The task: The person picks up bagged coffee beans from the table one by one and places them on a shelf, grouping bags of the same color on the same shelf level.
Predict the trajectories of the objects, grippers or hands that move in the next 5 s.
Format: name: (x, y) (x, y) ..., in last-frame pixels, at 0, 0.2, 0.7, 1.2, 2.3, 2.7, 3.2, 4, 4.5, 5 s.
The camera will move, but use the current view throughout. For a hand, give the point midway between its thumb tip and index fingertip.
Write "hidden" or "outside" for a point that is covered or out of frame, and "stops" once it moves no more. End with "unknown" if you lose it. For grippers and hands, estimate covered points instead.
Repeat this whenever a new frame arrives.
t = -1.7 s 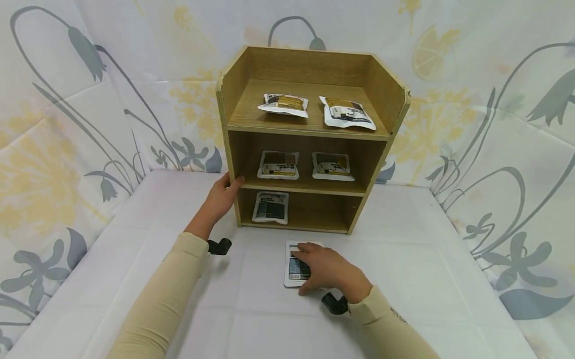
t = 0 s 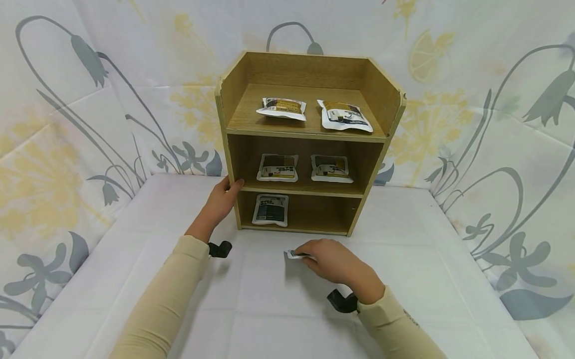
dark green and white coffee bag: (304, 256) (302, 251) (306, 236) (308, 226) (319, 218) (319, 220) (322, 218) (319, 213) stops
right hand: (302, 257) (304, 250) (307, 238) (313, 225) (324, 214) (320, 222) (318, 226) (314, 222) stops

